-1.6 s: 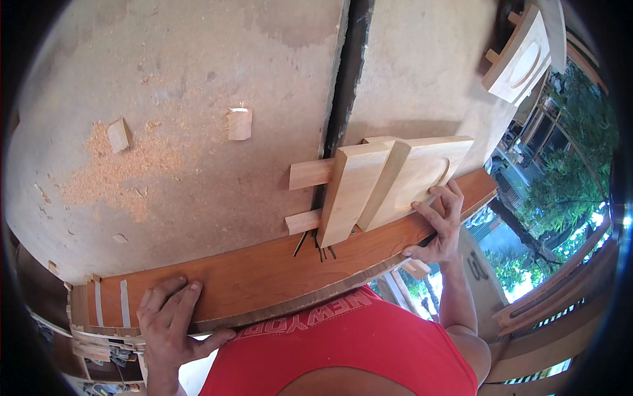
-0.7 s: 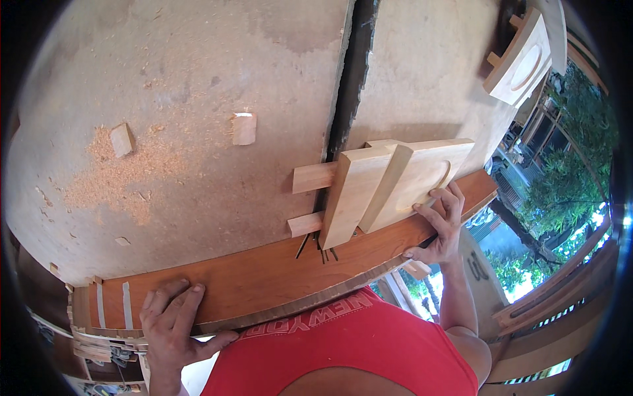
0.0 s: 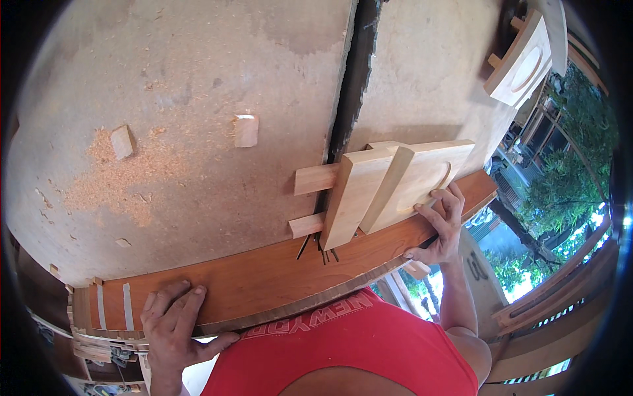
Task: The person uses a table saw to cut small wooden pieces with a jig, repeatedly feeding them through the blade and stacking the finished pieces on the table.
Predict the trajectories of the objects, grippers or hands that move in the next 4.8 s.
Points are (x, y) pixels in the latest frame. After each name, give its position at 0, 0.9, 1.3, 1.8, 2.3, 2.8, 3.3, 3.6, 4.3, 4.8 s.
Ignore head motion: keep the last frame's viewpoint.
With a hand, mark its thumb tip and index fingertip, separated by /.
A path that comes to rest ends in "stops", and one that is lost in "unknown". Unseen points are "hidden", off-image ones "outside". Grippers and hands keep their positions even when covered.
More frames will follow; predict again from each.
large plywood crosscut sled: (302, 134) (282, 141) (298, 148) (288, 187) (282, 139) (280, 153) (298, 219) (291, 217) (282, 230) (280, 211)
pale wooden panel with round recess: (392, 188) (383, 159) (378, 132) (372, 165) (379, 164) (374, 165) (380, 165) (380, 162) (385, 155) (384, 149)
left hand: (240, 335)/(198, 292) (222, 318)/(181, 272) (222, 290)/(172, 256) (211, 286)/(188, 294) (183, 119)/(191, 104) (154, 165)/(155, 148) (134, 274)/(102, 272) (130, 265)/(101, 263) (130, 264)/(101, 259) (117, 253)/(87, 243)
right hand: (399, 252)/(418, 207) (384, 257)/(401, 210) (391, 218)/(395, 192) (379, 225)/(383, 206) (380, 210)/(388, 190) (376, 206)/(385, 183) (376, 205)/(386, 181) (375, 202)/(384, 175) (383, 196)/(389, 167) (383, 183)/(390, 156)

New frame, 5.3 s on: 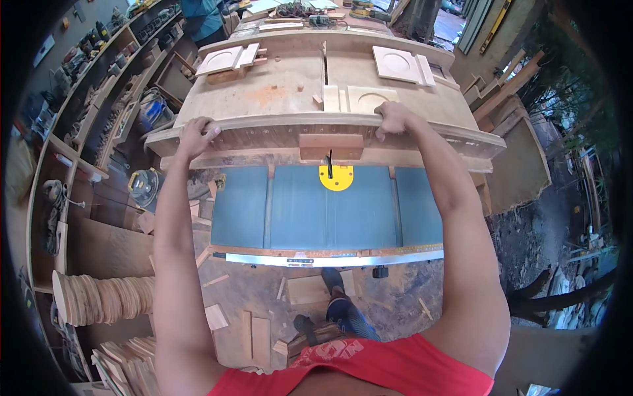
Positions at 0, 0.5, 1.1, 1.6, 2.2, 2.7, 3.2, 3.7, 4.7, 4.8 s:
large plywood crosscut sled: (318, 95) (319, 90) (292, 92) (290, 93) (290, 102) (297, 104) (295, 103) (296, 95) (301, 82) (301, 82)
left hand: (219, 130)/(212, 122) (215, 139)/(207, 129) (219, 133)/(208, 123) (216, 135)/(205, 125) (219, 132)/(207, 121) (215, 125)/(204, 113) (217, 125)/(205, 113) (219, 127)/(208, 118) (226, 118)/(216, 110) (225, 119)/(215, 110)
right hand: (383, 139)/(382, 125) (385, 146)/(384, 131) (404, 142)/(389, 124) (401, 144)/(389, 124) (405, 141)/(394, 125) (403, 133)/(398, 121) (405, 133)/(401, 121) (401, 135)/(391, 120) (395, 126)/(387, 113) (396, 128)/(387, 114)

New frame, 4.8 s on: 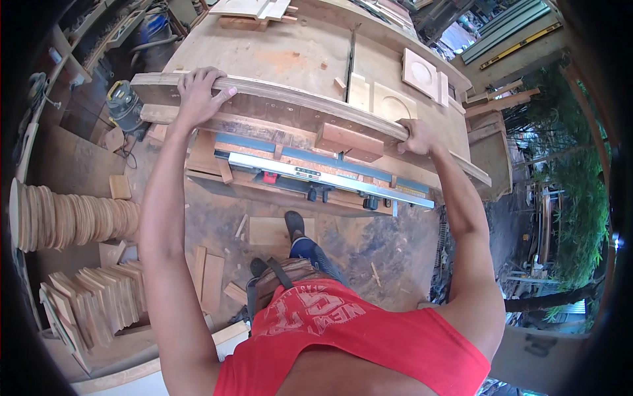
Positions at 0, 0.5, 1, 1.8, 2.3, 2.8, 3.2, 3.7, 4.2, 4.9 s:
large plywood crosscut sled: (328, 74) (325, 81) (325, 80) (329, 74) (331, 63) (341, 54) (337, 53) (326, 91) (327, 120) (317, 136)
pale wooden panel with round recess: (383, 99) (383, 108) (383, 108) (383, 100) (382, 88) (383, 68) (382, 67) (376, 117) (382, 145) (382, 150)
left hand: (233, 92)/(221, 76) (230, 101)/(217, 83) (230, 100)/(217, 83) (234, 88)/(222, 72) (245, 72)/(233, 58) (250, 51)/(240, 41) (250, 48)/(241, 40) (215, 114)/(205, 97) (228, 201)/(239, 199) (182, 253)/(184, 250)
right hand: (402, 151)/(397, 130) (404, 160)/(398, 138) (404, 160)/(399, 138) (405, 149)/(399, 131) (405, 133)/(399, 115) (396, 105)/(394, 96) (392, 103)/(392, 93) (390, 165)/(388, 144) (401, 203)/(397, 175) (410, 186)/(408, 177)

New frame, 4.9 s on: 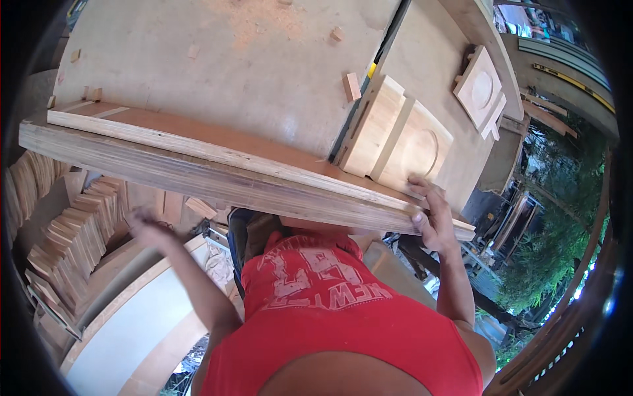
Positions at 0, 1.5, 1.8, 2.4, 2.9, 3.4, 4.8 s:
large plywood crosscut sled: (312, 84) (323, 63) (323, 63) (323, 63) (331, 52) (330, 58) (324, 59)
pale wooden panel with round recess: (398, 139) (413, 146) (410, 141) (403, 133) (406, 129) (406, 127) (401, 119)
left hand: (134, 215)/(137, 208) (214, 72)/(217, 37) (297, 32)/(304, 9) outside (146, 125)/(148, 110) (145, 132)/(146, 115) (138, 140)/(141, 117)
right hand: (411, 218)/(414, 186) (406, 222)/(416, 195) (399, 217)/(413, 189) (391, 212)/(406, 182) (401, 211)/(409, 179) stops

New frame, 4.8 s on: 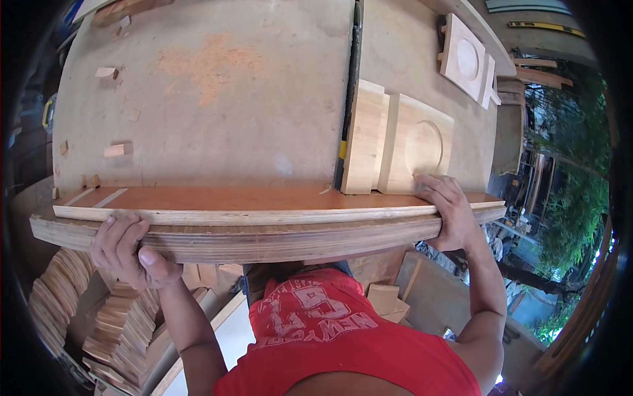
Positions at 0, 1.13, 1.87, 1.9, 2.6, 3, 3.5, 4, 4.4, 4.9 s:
large plywood crosscut sled: (302, 104) (308, 120) (304, 111) (304, 110) (307, 99) (311, 89) (304, 80) (326, 75) stops
pale wooden panel with round recess: (398, 141) (395, 143) (395, 140) (395, 140) (394, 136) (393, 144) (387, 122) (396, 130) stops
left hand: (144, 248)/(140, 222) (131, 256)/(126, 225) (134, 253)/(128, 224) (134, 252)/(129, 224) (135, 229)/(137, 209) (132, 230)/(136, 214) (199, 191)/(202, 179) (225, 150)/(228, 140) (216, 161)/(216, 151) (130, 201)/(94, 171)
right hand: (427, 233)/(421, 197) (426, 235)/(421, 196) (427, 231)/(422, 195) (428, 231)/(422, 195) (421, 225)/(417, 191) (418, 231)/(412, 196) (420, 213)/(413, 173) (417, 208)/(410, 167) stops

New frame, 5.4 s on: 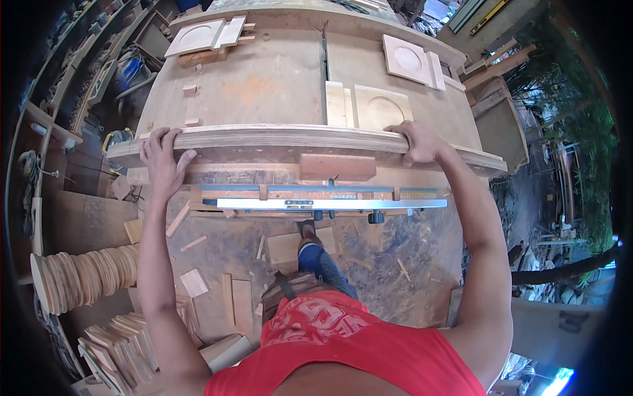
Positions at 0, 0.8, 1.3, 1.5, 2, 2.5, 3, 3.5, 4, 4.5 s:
large plywood crosscut sled: (316, 89) (312, 84) (314, 73) (311, 72) (313, 85) (324, 103) (322, 111) stops
pale wooden panel with round recess: (368, 107) (366, 101) (363, 96) (362, 92) (370, 107) (391, 119) (382, 113) (397, 116) (407, 119) (448, 88)
left hand: (193, 152)/(176, 130) (193, 146)/(177, 125) (192, 135)/(177, 115) (193, 132)/(179, 113) (187, 151)/(171, 128) (214, 198)/(217, 193) (263, 277)/(263, 280) (277, 301)/(277, 300) (278, 299)/(269, 298) (272, 290)/(262, 286)
right hand: (409, 162)/(387, 136) (407, 157)/(386, 137) (399, 148)/(387, 132) (393, 144)/(383, 128) (402, 158)/(391, 138) (430, 177)/(414, 148) (428, 159)/(411, 135) (375, 131)/(369, 130) (385, 139)/(382, 135) (452, 99)/(433, 69)

